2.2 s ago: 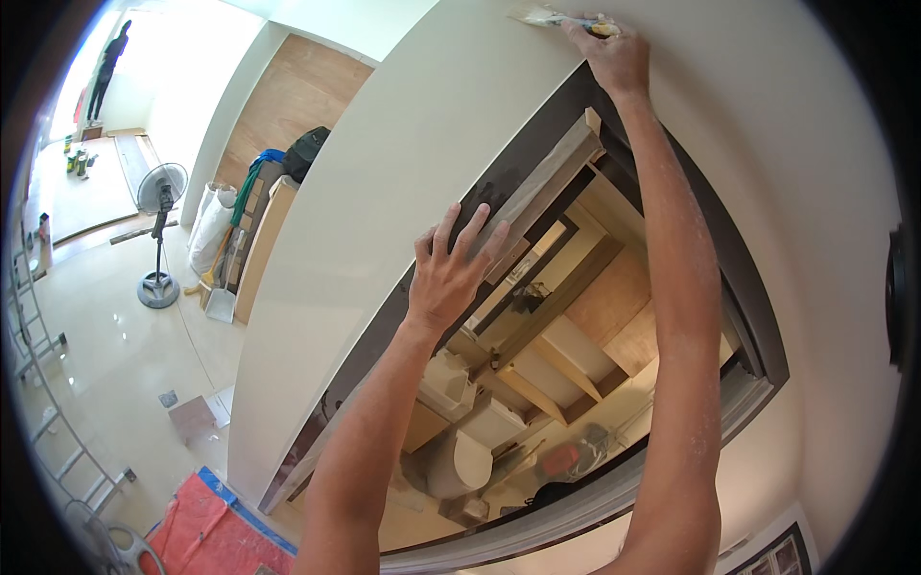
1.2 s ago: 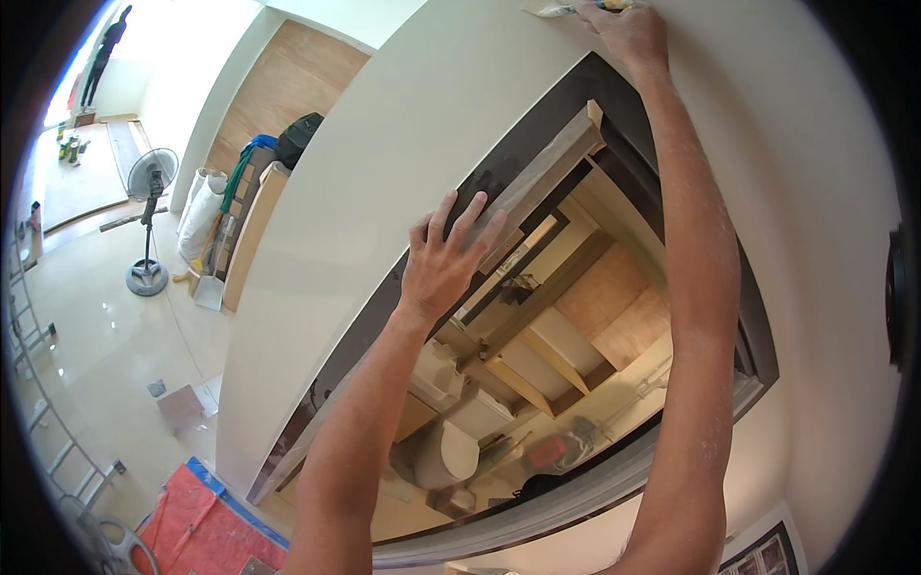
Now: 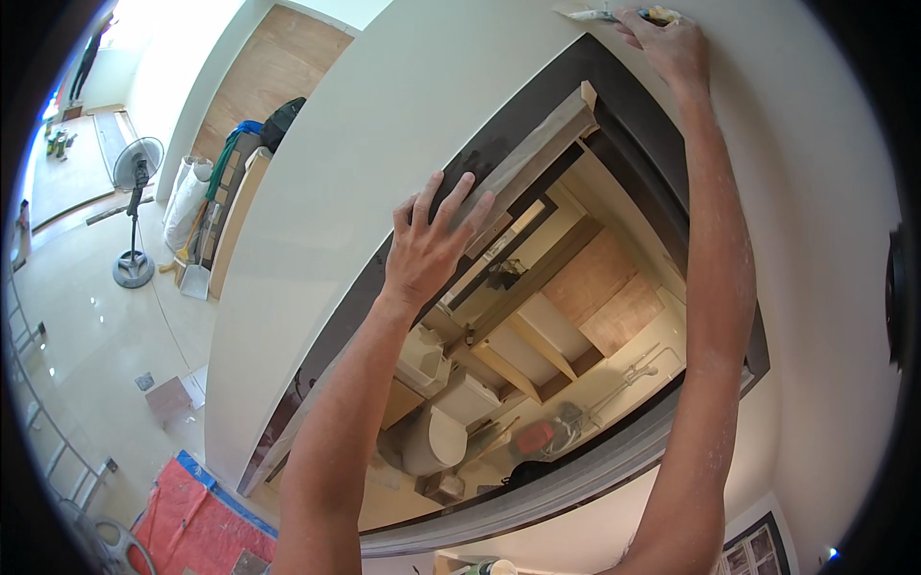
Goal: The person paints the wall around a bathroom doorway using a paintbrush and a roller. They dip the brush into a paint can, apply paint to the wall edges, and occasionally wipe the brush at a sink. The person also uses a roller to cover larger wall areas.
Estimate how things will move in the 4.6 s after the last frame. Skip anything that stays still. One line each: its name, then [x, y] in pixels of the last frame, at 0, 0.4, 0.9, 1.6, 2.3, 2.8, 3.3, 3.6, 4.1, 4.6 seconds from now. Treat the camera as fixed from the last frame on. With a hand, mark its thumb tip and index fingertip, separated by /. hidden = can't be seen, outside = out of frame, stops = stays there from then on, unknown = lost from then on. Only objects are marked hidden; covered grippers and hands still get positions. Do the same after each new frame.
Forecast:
paintbrush with yellow handle: [616, 17] [628, 19] [639, 26] [702, 65] [511, 7] [546, 5] [678, 105] [739, 150] outside outside
left hand: [459, 229]/[489, 195] [459, 223]/[489, 190] [460, 224]/[489, 190] [457, 227]/[487, 193] [445, 222]/[469, 191] [443, 221]/[466, 188] [447, 222]/[468, 189] [454, 224]/[476, 191] [462, 227]/[486, 193] [461, 227]/[486, 193]
right hand: [627, 7]/[635, 21] [637, 10]/[644, 27] [640, 23]/[649, 36] [701, 68]/[702, 72] [493, 17]/[498, 9] [527, 12]/[535, 4] [672, 101]/[680, 92] [748, 149]/[750, 144] outside outside

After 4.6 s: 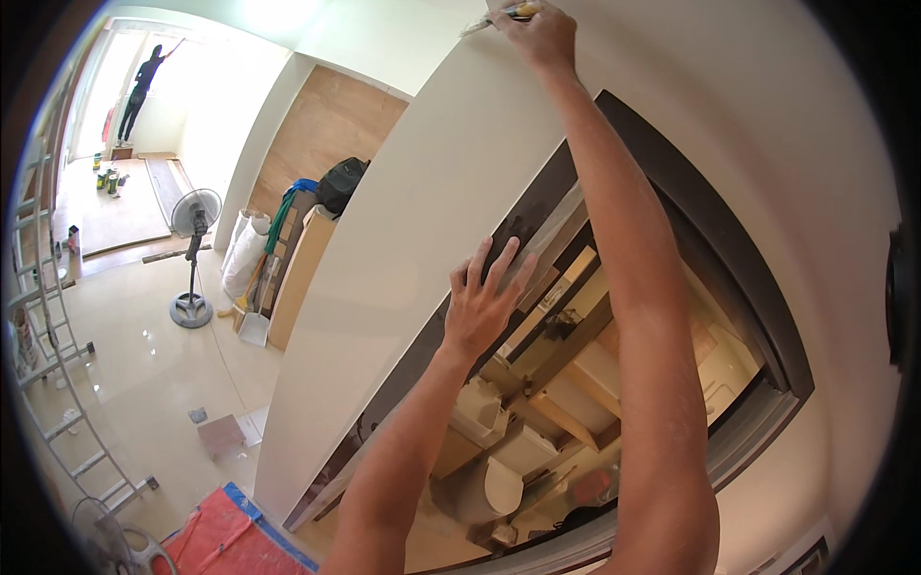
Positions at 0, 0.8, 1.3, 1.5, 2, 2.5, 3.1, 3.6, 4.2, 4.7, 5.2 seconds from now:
paintbrush with yellow handle: [499, 16] [510, 22] [557, 19] [537, 24] [591, 52] [614, 66] [640, 80] [654, 90] [669, 103] [684, 115] [713, 140]
right hand: [500, 8]/[510, 7] [515, 9]/[522, 3] [562, 15]/[567, 8] [545, 19]/[550, 14] [592, 52]/[597, 52] [623, 61]/[629, 72] [647, 76]/[652, 86] [661, 88]/[667, 93] [679, 98]/[681, 110] [694, 112]/[694, 119] [719, 134]/[717, 139]

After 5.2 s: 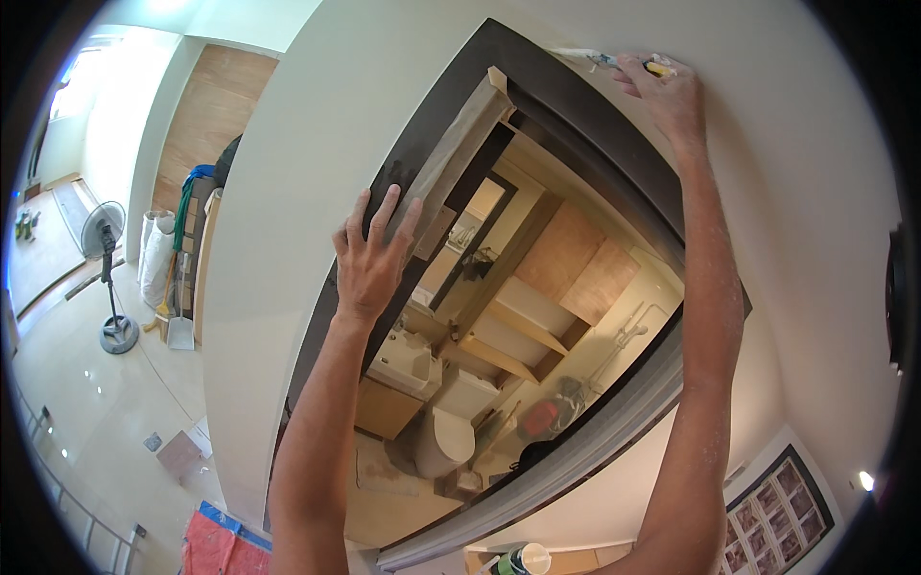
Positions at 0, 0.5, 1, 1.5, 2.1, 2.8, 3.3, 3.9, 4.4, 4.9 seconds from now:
paintbrush with yellow handle: [610, 60] [620, 75] [643, 97] [670, 124] [683, 159] [720, 203] [727, 222] [739, 253] [745, 271] [777, 346]
left hand: [390, 235]/[410, 201] [385, 232]/[405, 197] [382, 229]/[403, 196] [377, 228]/[397, 192] [373, 225]/[389, 190] [374, 225]/[386, 191] [369, 224]/[383, 191] [366, 222]/[380, 190] [361, 220]/[374, 188] [377, 223]/[385, 189]
right hand: [616, 53]/[615, 59] [632, 72]/[631, 76] [654, 96]/[654, 98] [679, 123]/[678, 124] [699, 160]/[698, 160] [728, 202]/[725, 202] [734, 221]/[733, 222] [743, 253]/[744, 253] [749, 273]/[751, 272] [779, 349]/[782, 347]

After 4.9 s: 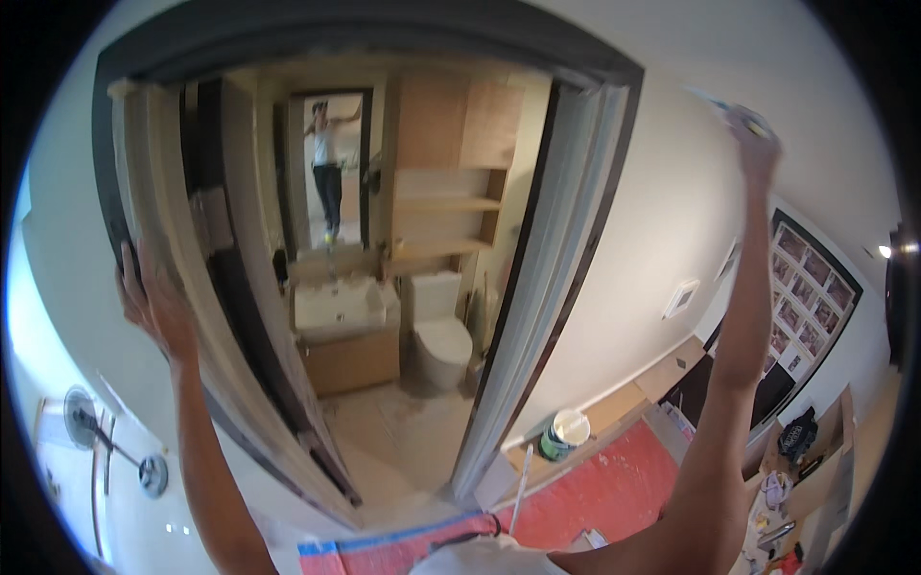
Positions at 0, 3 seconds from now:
paintbrush with yellow handle: [731, 111] [531, 513]
left hand: [160, 268]/[141, 241] [113, 330]/[85, 335]
right hand: [736, 114]/[739, 110] [540, 502]/[534, 513]

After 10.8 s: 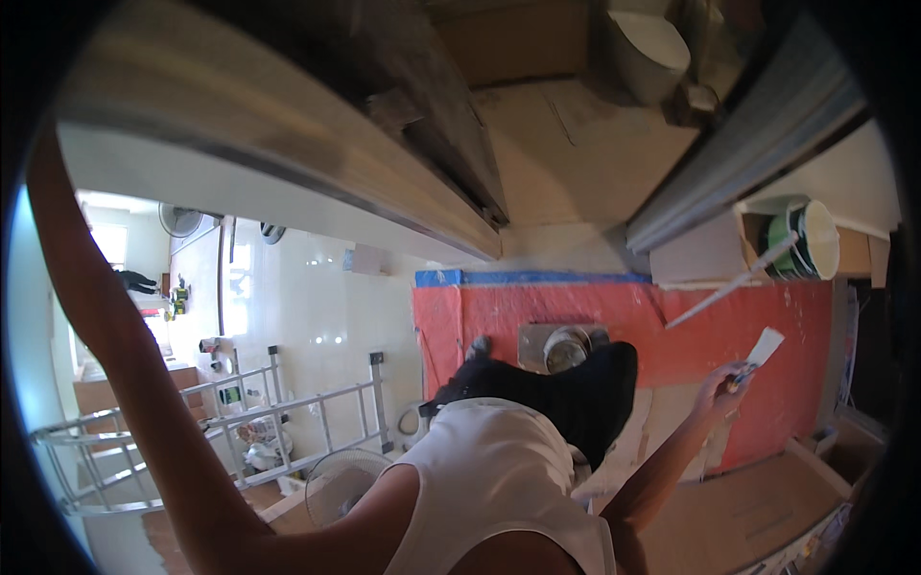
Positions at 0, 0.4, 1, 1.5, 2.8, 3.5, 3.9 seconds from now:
paintbrush with yellow handle: [750, 365] [581, 355] [512, 345] [426, 292] [428, 326] [594, 354] [570, 341]
right hand: [749, 376]/[752, 363] [595, 358]/[587, 347] [524, 343]/[514, 339] [446, 299]/[446, 297] [465, 347]/[451, 339] [601, 483]/[596, 487] [654, 520]/[653, 515]

